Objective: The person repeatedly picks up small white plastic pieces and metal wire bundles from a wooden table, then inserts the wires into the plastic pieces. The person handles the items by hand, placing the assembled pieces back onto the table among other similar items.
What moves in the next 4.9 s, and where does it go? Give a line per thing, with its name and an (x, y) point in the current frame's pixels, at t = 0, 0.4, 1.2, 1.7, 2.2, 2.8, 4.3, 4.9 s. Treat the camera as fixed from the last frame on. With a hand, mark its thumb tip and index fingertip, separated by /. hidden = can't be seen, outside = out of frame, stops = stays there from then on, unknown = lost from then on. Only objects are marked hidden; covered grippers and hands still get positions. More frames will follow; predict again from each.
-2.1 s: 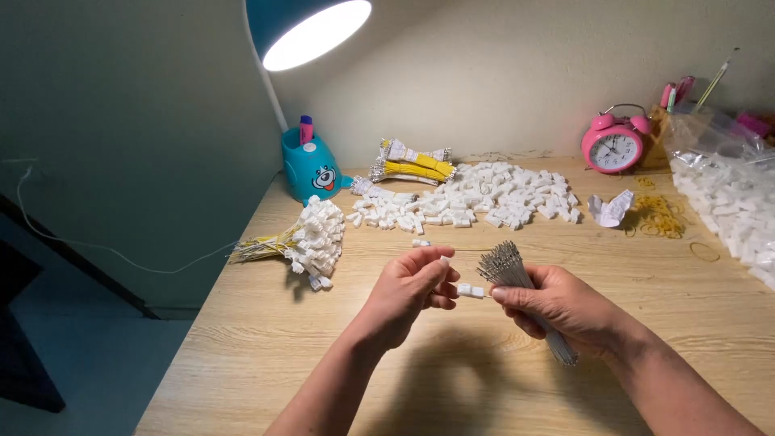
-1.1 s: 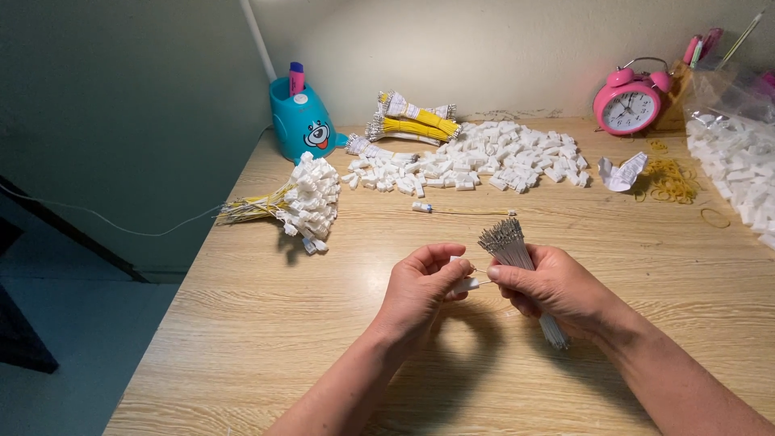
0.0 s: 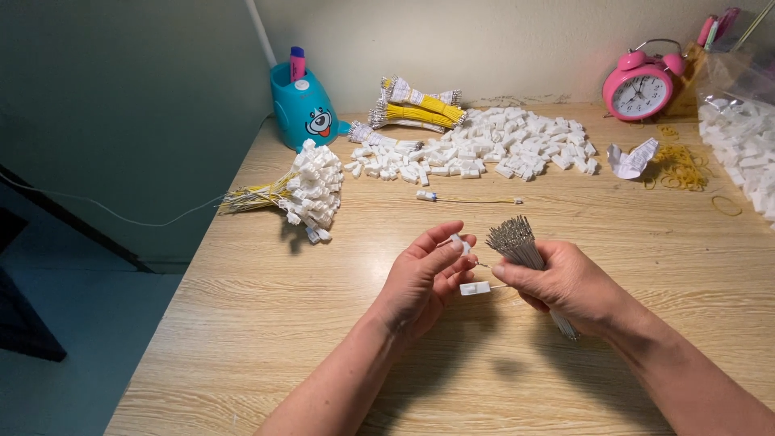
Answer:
bundle of white wires with metal tips: (529, 269) (530, 251) (525, 252) (519, 254) (520, 252) (525, 271) (542, 262) (548, 249)
small white plastic connector: (461, 245) (464, 249) (471, 262) (480, 269) (485, 266) (469, 278) (478, 269) (486, 242)
left hand: (460, 246)/(461, 226) (465, 254)/(464, 238) (467, 260)/(477, 247) (479, 268)/(480, 259) (486, 267)/(484, 258) (482, 252)/(482, 251) (489, 233)/(489, 240) (457, 179)/(464, 184)
right hand: (492, 273)/(509, 282) (503, 265)/(521, 278) (508, 275)/(515, 275) (498, 279)/(507, 279) (495, 270)/(507, 276) (490, 271)/(508, 281) (509, 245)/(513, 254) (524, 233)/(518, 229)

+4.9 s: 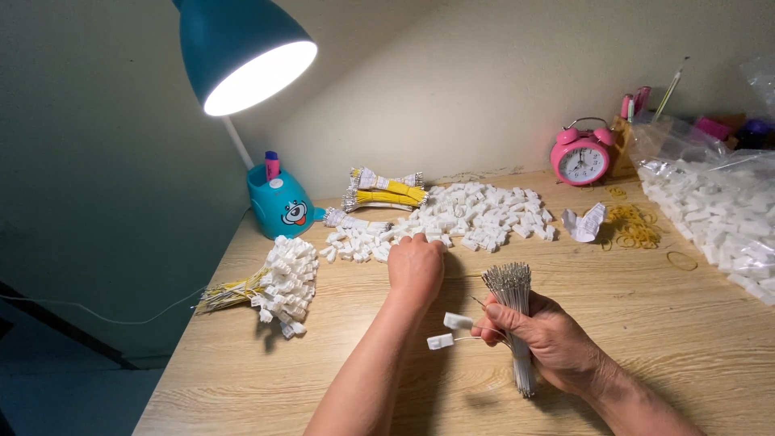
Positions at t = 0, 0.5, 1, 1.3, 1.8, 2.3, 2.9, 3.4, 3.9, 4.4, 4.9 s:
bundle of white wires with metal tips: (517, 325) (534, 314) (530, 331) (527, 339) (523, 324) (516, 328) (506, 334) (516, 325) (519, 326) (536, 336) (526, 345)
small white plastic connector: (458, 321) (470, 321) (486, 348) (475, 359) (478, 360) (477, 368) (472, 375) (470, 374) hidden hidden hidden
small white plastic connector: hidden hidden (452, 305) (460, 332) (458, 332) (464, 339) (472, 345) (470, 366) (468, 346) (474, 339) hidden
left hand: (429, 254)/(437, 257) (425, 258)/(436, 257) (451, 315)/(456, 307) (459, 342)/(459, 322) (457, 340)/(459, 323) (463, 343)/(465, 326) (471, 349)/(469, 334) (462, 377)/(465, 362) (451, 238)/(445, 239) (442, 239)/(441, 238) (481, 317)/(483, 315)
right hand: (492, 309)/(487, 305) (509, 296)/(503, 302) (496, 327)/(504, 331) (492, 342)/(507, 347) (500, 344)/(512, 344) (503, 346)/(510, 345) (500, 354)/(502, 357) (495, 333)/(501, 341) (494, 333)/(516, 349) (505, 326)/(516, 335) (492, 340)/(507, 348)

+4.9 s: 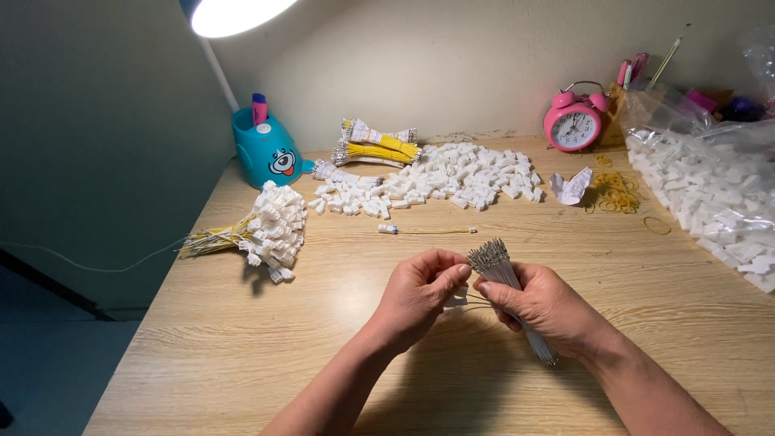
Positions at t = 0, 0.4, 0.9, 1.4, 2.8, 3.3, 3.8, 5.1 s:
bundle of white wires with metal tips: (509, 292) (513, 291) (513, 286) (512, 283) (501, 276) (504, 270) (504, 272) (500, 278)
small white plastic connector: hidden hidden hidden hidden (449, 271) (447, 266) (449, 267) (465, 279)
left hand: (468, 265)/(469, 264) (465, 272)/(467, 274) (455, 267)/(462, 263) (458, 274)/(466, 266) (457, 279)/(464, 267) (447, 262)/(455, 261) (447, 266)/(455, 262) (467, 278)/(465, 267)

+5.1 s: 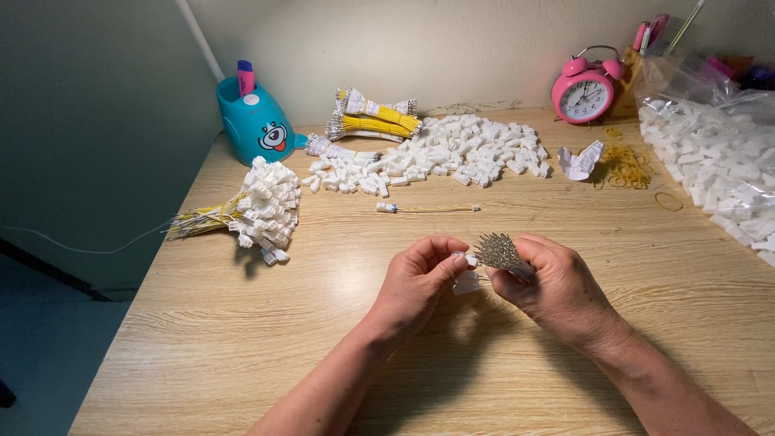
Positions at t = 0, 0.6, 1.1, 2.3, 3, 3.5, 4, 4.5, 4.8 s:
left hand: (471, 259)/(469, 247) (470, 255)/(466, 243) (452, 250)/(452, 242) (462, 254)/(458, 248) (463, 258)/(458, 254) (463, 256)/(461, 251) (461, 253)/(462, 248) (451, 249)/(458, 242) (447, 249)/(456, 242)

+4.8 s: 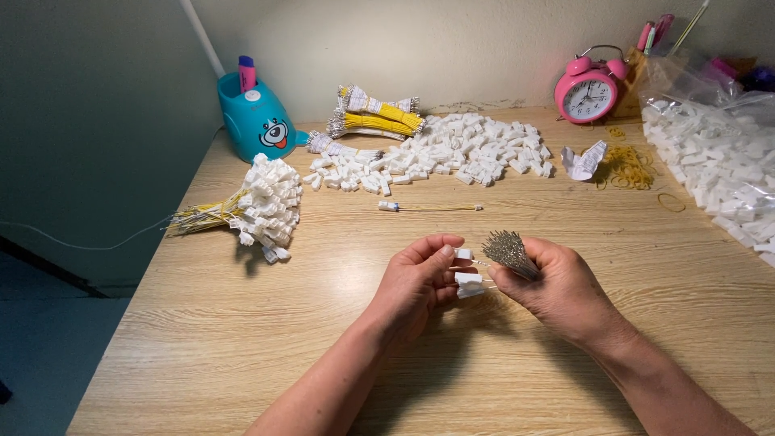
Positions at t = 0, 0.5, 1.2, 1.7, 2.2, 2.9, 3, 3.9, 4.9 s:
small white plastic connector: (461, 253) (459, 252) (467, 260) (471, 260) (474, 266) hidden hidden hidden hidden
left hand: (450, 247)/(459, 241) (451, 247)/(459, 240) (458, 250)/(464, 244) (464, 253)/(469, 246) (470, 257)/(471, 251) (476, 259)/(480, 250) (477, 255)/(479, 255) (462, 226)/(461, 229) (465, 233)/(459, 233)
right hand: (492, 274)/(498, 270) (494, 277)/(500, 270) (489, 277)/(500, 274) (491, 280)/(500, 276) (487, 284)/(494, 281) (489, 268)/(505, 282) (487, 273)/(498, 285) (471, 238)/(486, 249) (468, 234)/(480, 252)

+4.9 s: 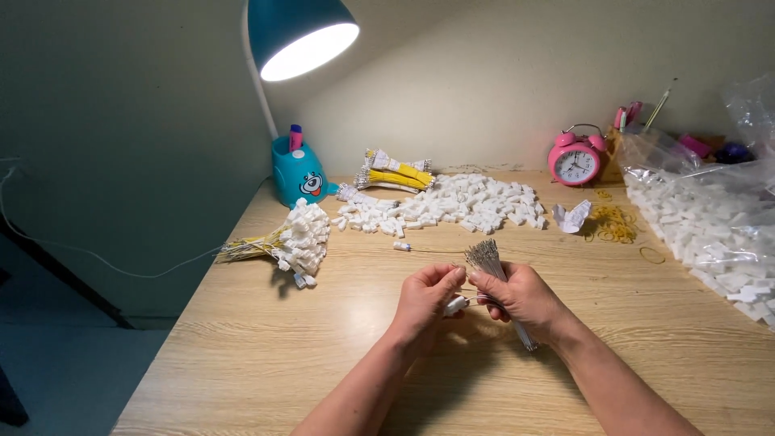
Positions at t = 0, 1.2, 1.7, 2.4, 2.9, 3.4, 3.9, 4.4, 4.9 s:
bundle of white wires with metal tips: (499, 288) (495, 264) (497, 262) (500, 267) (525, 263) (537, 264) (556, 269) (587, 259) (589, 257)
single yellow wire with white connectors: (436, 249) (436, 249) (436, 249) (436, 249) (436, 249) (446, 240) (402, 253) (391, 260) (391, 260)
pile of white plastic connectors: (458, 203) (458, 203) (458, 203) (458, 203) (458, 203) (458, 203) (458, 203) (435, 208) (436, 211)
left hand: (466, 270)/(461, 271) (464, 254)/(464, 250) (460, 250)/(461, 246) (464, 253)/(463, 247) (461, 225)/(464, 215) (468, 254)/(463, 251) (417, 253)/(417, 248) (560, 216)/(550, 191) (538, 228)/(527, 217)
right hand: (467, 269)/(478, 286) (469, 242)/(476, 259) (466, 251)/(478, 258) (465, 256)/(481, 264) (497, 245)/(503, 250) (512, 247)/(519, 253) (542, 249)/(544, 259) (595, 249)/(580, 247) (590, 240)/(584, 242)

